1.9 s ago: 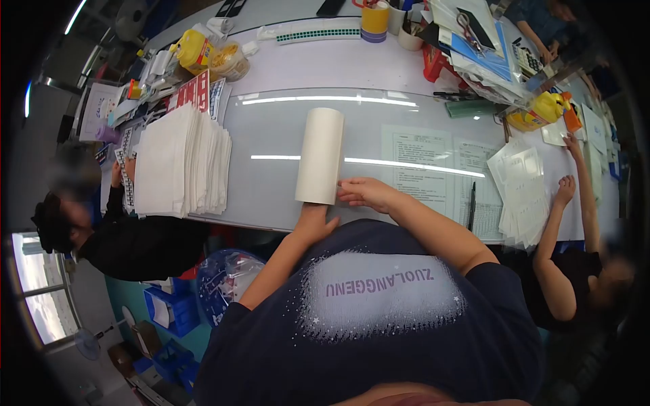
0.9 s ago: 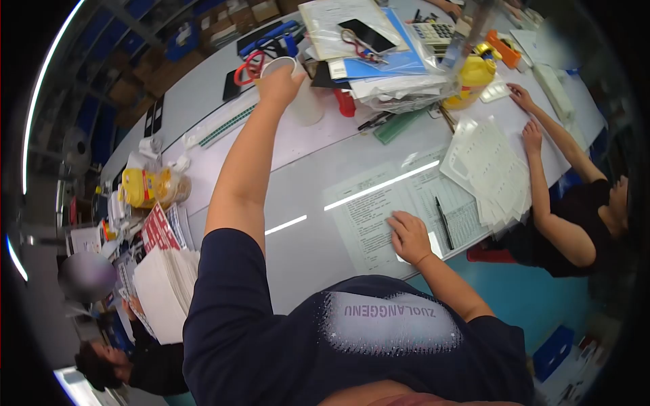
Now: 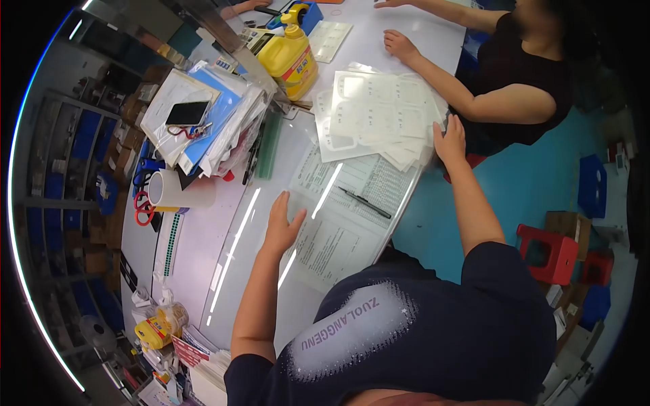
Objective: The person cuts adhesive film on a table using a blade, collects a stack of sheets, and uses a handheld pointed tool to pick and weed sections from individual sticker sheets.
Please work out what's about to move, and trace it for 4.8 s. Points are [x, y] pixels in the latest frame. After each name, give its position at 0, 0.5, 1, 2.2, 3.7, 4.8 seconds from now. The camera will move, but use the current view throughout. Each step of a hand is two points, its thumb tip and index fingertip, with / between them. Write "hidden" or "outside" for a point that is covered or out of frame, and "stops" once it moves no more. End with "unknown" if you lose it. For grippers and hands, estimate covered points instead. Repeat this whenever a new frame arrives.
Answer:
stack of translucent sticker sheets: [378, 117] [385, 118] [383, 123] [283, 304] [272, 286] [286, 272]
left hand: [301, 213]/[284, 194] [342, 99]/[324, 85] [350, 105]/[347, 104] [260, 343]/[247, 334] [252, 339]/[231, 326] [263, 323]/[251, 320]
right hand: [434, 125]/[452, 114] [452, 127]/[459, 129] [444, 133]/[437, 132] [304, 298]/[295, 280] [295, 277]/[289, 253] [342, 217]/[345, 197]

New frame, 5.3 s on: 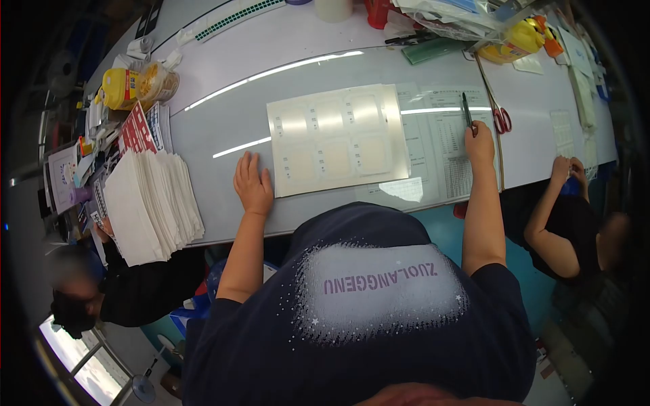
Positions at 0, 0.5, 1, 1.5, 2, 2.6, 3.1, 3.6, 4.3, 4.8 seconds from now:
white roll of adhesive film: [333, 8] [333, 8] [333, 8] outside outside [295, 8] stops
black pen-shaped blade: [468, 114] [453, 84] stops
awl with red-brown handle: hidden hidden hidden hidden hidden outside outside [404, 87] hidden hidden
left hand: [265, 171]/[256, 155] [263, 167]/[253, 151] [261, 168]/[251, 151] [262, 168]/[252, 151] [262, 168]/[252, 151] [260, 169]/[251, 152] [262, 170]/[253, 154] [253, 184]/[244, 175] [412, 297]/[415, 297] [424, 281]/[429, 279]
right hand: [467, 130]/[474, 125] [365, 52]/[364, 40] [340, 47]/[341, 28] outside outside outside outside [400, 92]/[403, 80] [402, 87]/[411, 79] [360, 108]/[357, 96]

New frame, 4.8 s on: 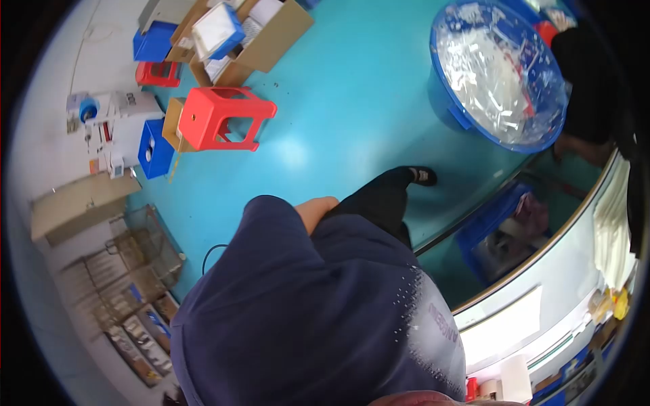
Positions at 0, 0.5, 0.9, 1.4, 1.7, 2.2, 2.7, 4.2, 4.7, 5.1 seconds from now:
awl with red-brown handle: hidden hidden hidden [459, 369] [460, 370] [462, 367] [463, 369] [439, 381] [434, 382] [441, 391]
left hand: [341, 213]/[335, 213] [288, 195]/[284, 188] [304, 172]/[302, 165] [284, 179]/[285, 175] [323, 207]/[325, 202] [412, 218]/[411, 213] [444, 245]/[450, 233] [490, 217]/[492, 223] [530, 328]/[524, 330] [482, 358]/[487, 367]
right hand: [483, 351]/[484, 353] [488, 347]/[493, 346] [471, 355]/[477, 353] [457, 369]/[462, 368] [461, 368]/[456, 367] [462, 366]/[458, 368] [461, 366]/[459, 370] [442, 378]/[441, 381] [440, 382]/[440, 381] [446, 394]/[446, 392]

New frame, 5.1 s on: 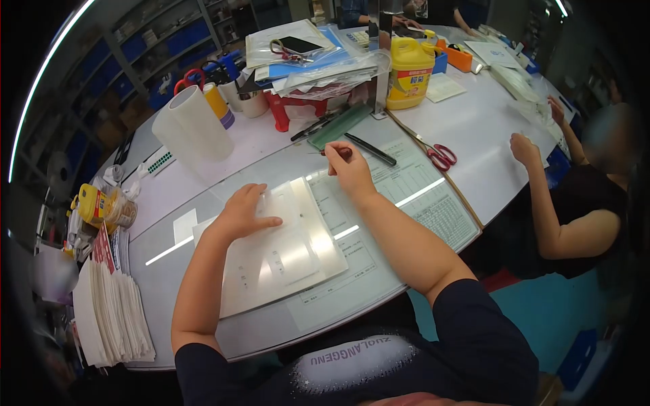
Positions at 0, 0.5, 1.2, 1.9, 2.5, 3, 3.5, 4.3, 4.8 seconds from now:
awl with red-brown handle: [339, 152] [340, 143] [284, 217] [285, 229] [291, 217] [302, 197] [310, 191] [300, 213] [297, 222]
translucent six-panel sticker sheet: [266, 244] [266, 232] [267, 288] [266, 291] [266, 290] [265, 287] stops
left hand: [276, 224]/[262, 191] [274, 202]/[261, 178] [243, 246]/[240, 232] [248, 252]/[242, 236] [243, 250]/[238, 237] [230, 246]/[224, 231] [216, 242]/[209, 228] [216, 244]/[210, 228] [221, 244]/[217, 230]
right hand: [328, 148]/[328, 148] [330, 139]/[330, 140] [271, 219]/[272, 217] [271, 234]/[273, 230] [279, 214]/[278, 217] [289, 204]/[290, 208] [291, 195]/[298, 202] [277, 219]/[289, 222] [277, 224]/[286, 223]

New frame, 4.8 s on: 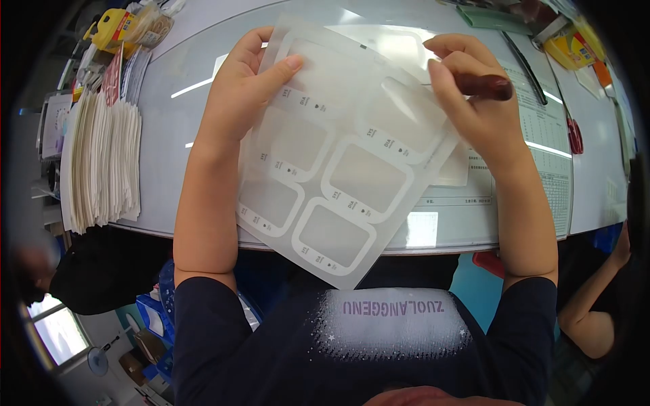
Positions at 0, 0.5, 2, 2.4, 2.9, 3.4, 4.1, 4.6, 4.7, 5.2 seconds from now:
awl with red-brown handle: [470, 85] [502, 62] [463, 77] [454, 85] [422, 96] [528, 48] [565, 60] [572, 69] [519, 84] [474, 105]
translucent six-panel sticker sheet: [341, 150] [352, 164] [372, 185] [364, 192] [361, 192] [344, 147] [419, 30] [305, 33] [289, 34] [301, 47]
left hand: [301, 56]/[296, 36] [328, 67]/[319, 47] [367, 86]/[360, 59] [368, 87]/[363, 74] [369, 93]/[361, 78] [278, 43]/[286, 34] [268, 153]/[369, 69] [337, 54]/[353, 38] [328, 48]/[348, 36] [352, 58]/[367, 55]
right hand: [437, 67]/[444, 75] [485, 45]/[472, 61] [417, 67]/[421, 69] [399, 77]/[408, 74] [381, 86]/[400, 82] [508, 23]/[487, 18] [551, 34]/[539, 26] [535, 33]/[522, 27] [477, 63]/[472, 57] [415, 97]/[427, 97]

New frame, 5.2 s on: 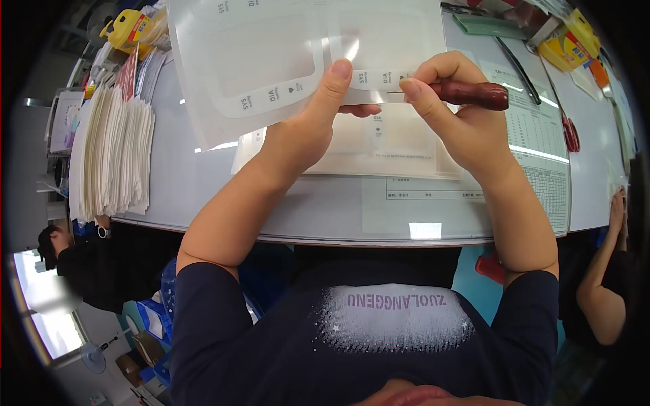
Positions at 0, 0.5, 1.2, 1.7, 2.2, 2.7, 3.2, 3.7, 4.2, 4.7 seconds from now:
awl with red-brown handle: [457, 93] [488, 74] [508, 53] [531, 75] [488, 87] [466, 96] [520, 62] [474, 59] [475, 61] [488, 53]
translucent six-panel sticker sheet: [310, 46] [378, 26] outside [261, 32] [254, 43] [266, 46] [192, 26] [188, 63] stops
translucent six-panel sticker sheet: hidden hidden hidden hidden hidden hidden [342, 104] [342, 104] [338, 105] [332, 81]
left hand: [350, 56]/[365, 56] [313, 54]/[332, 43] [334, 52]/[328, 30] [357, 65]/[349, 33] [352, 64]/[346, 34] [361, 74]/[357, 46] [267, 37]/[267, 28] [263, 54]/[253, 53] [283, 70]/[252, 49] [252, 43]/[254, 29]
right hand: [404, 88]/[416, 89] [444, 60]/[458, 70] [482, 22]/[467, 30] [493, 35]/[472, 40] [451, 56]/[422, 61] [426, 70]/[420, 80] [492, 34]/[465, 25] [451, 43]/[443, 37] [450, 40]/[444, 39] [461, 35]/[453, 39]

